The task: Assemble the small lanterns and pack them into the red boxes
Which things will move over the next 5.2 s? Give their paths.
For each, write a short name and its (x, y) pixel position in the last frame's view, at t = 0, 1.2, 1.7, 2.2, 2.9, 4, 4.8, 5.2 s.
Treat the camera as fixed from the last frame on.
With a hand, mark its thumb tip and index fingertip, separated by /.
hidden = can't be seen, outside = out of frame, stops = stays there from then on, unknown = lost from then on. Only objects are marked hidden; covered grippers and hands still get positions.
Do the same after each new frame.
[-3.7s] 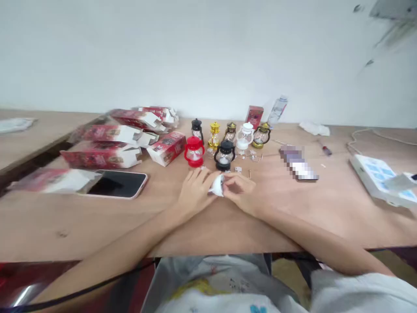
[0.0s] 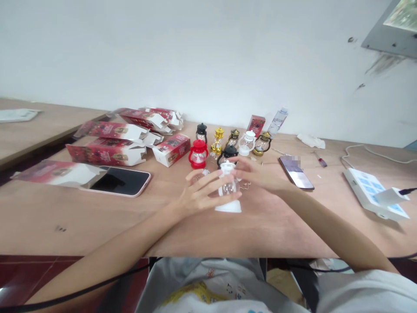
white mini lantern: (227, 187) (246, 160) (248, 160) (252, 159) stops
red lantern box: (172, 150) (169, 146) (218, 164) (220, 170) (218, 173) (221, 161) (201, 161) (191, 161)
gold mini lantern: hidden hidden hidden hidden hidden (253, 171) (266, 166) (274, 164)
left hand: (226, 191)/(238, 195) (173, 153)/(155, 142) (207, 180)/(193, 150) (206, 179)/(200, 150) (202, 172)/(199, 150) (204, 177)/(185, 142) unknown
right hand: (229, 173)/(226, 166) (248, 154)/(256, 139) (244, 178)/(255, 146) (247, 186)/(250, 162) (237, 189)/(246, 164) (261, 163)/(254, 165) (272, 151)/(273, 153) (241, 189)/(241, 177)

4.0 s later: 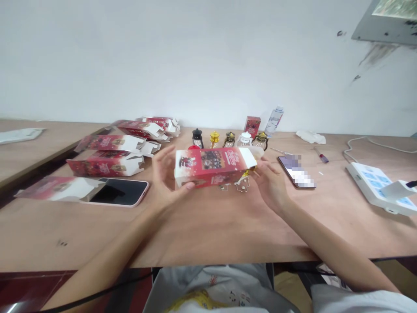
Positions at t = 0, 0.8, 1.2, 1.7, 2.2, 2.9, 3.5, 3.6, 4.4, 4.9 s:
red lantern box: (212, 166) (192, 167) (181, 168) (195, 175) (194, 175) (196, 177) (189, 174) (178, 169) (145, 119) (150, 121)
gold mini lantern: (246, 174) (262, 167) (265, 166) (265, 166) (265, 166) (265, 166) (265, 166) (265, 166) (265, 166) (274, 160)
right hand: (256, 164)/(250, 167) (269, 151)/(270, 152) (238, 192)/(235, 181) (223, 208)/(225, 197) (225, 206)/(219, 205) (237, 191)/(231, 194) (250, 186)/(233, 181) (247, 190)/(236, 179) (257, 162)/(264, 146) (274, 148)/(274, 144)

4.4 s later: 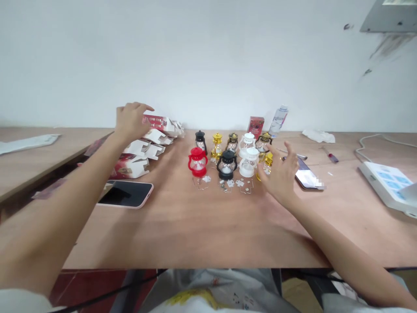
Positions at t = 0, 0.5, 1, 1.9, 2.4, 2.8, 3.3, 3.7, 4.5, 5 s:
gold mini lantern: (266, 163) (277, 161) (223, 190) (228, 196) (229, 198) (231, 200) (211, 177) (204, 175) (206, 184) (214, 193)
thin wire lantern handle: hidden hidden hidden hidden hidden hidden (265, 158) (262, 177) (264, 188) (264, 188)
left hand: (155, 119)/(152, 112) (206, 178)/(212, 169) (221, 201)/(222, 181) (222, 211)/(224, 188) (223, 212)/(229, 193) (224, 212)/(230, 198) (213, 190)/(201, 176) (208, 184)/(193, 168) (214, 187)/(207, 172) (215, 198)/(219, 179)
right hand: (261, 163)/(267, 146) (278, 148)/(278, 144) (236, 187)/(237, 184) (242, 175)/(242, 176) (243, 175)/(244, 178) (240, 180)/(242, 180) (269, 156)/(269, 158) (271, 179)/(270, 183) (258, 165)/(257, 162) (233, 192)/(230, 192)

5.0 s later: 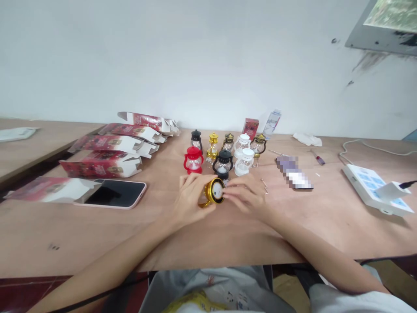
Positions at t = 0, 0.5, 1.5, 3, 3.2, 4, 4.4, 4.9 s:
gold mini lantern: (212, 192) (212, 199) (214, 203) (209, 193) (212, 199) stops
left hand: (211, 198)/(216, 179) (210, 208)/(221, 185) (211, 211)/(225, 189) (208, 201)/(218, 177) (209, 207)/(220, 182) (211, 211)/(220, 176) (211, 210)/(220, 177) (211, 212)/(222, 180)
right hand: (229, 192)/(226, 192) (227, 201)/(220, 202) (225, 202)/(221, 202) (243, 174)/(241, 174) (223, 202)/(219, 195) (223, 206)/(222, 203) (222, 207)/(220, 201) (226, 206)/(221, 204)

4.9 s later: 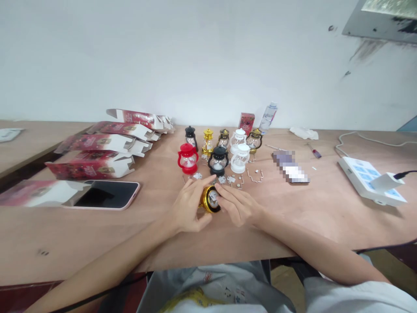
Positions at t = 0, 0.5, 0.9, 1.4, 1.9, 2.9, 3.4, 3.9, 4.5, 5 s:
gold mini lantern: (208, 199) (202, 187) (205, 189) (209, 197) (210, 199) (209, 201) (209, 199) (210, 198) (211, 193) (211, 191)
left hand: (206, 210)/(216, 178) (202, 195)/(207, 177) (203, 198)/(211, 177) (207, 205)/(219, 182) (207, 206)/(220, 184) (207, 207)/(220, 185) (207, 206)/(219, 184) (206, 207)/(218, 180) (209, 200)/(214, 180) (206, 200)/(212, 181)
right hand: (221, 204)/(215, 202) (257, 157)/(257, 159) (251, 169)/(251, 171) (220, 198)/(217, 200) (219, 197)/(217, 198) (219, 198)/(218, 202) (220, 197)/(218, 199) (220, 200)/(218, 201) (224, 192)/(224, 197) (223, 193)/(222, 195)

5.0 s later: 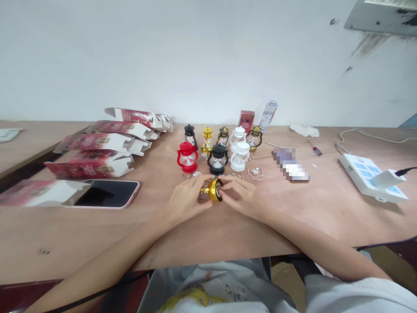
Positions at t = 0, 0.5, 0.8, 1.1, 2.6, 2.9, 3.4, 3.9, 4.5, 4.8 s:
gold mini lantern: (210, 190) (211, 190) (211, 190) (211, 190) (211, 190) (211, 191) (211, 190) (201, 194) (200, 202) (199, 203)
left hand: (206, 199)/(212, 179) (207, 199)/(212, 182) (207, 199)/(211, 181) (206, 197)/(211, 181) (208, 197)/(212, 182) (210, 196)/(212, 182) (208, 198)/(209, 182) (208, 198)/(209, 185) (208, 197)/(211, 194) (206, 198)/(211, 196)
right hand: (223, 191)/(221, 193) (223, 191)/(221, 192) (223, 191)/(221, 192) (221, 190)/(221, 192) (222, 191)/(221, 195) (222, 191)/(223, 196) (224, 190)/(222, 193) (224, 201)/(216, 193) (218, 214)/(216, 201) (218, 213)/(217, 204)

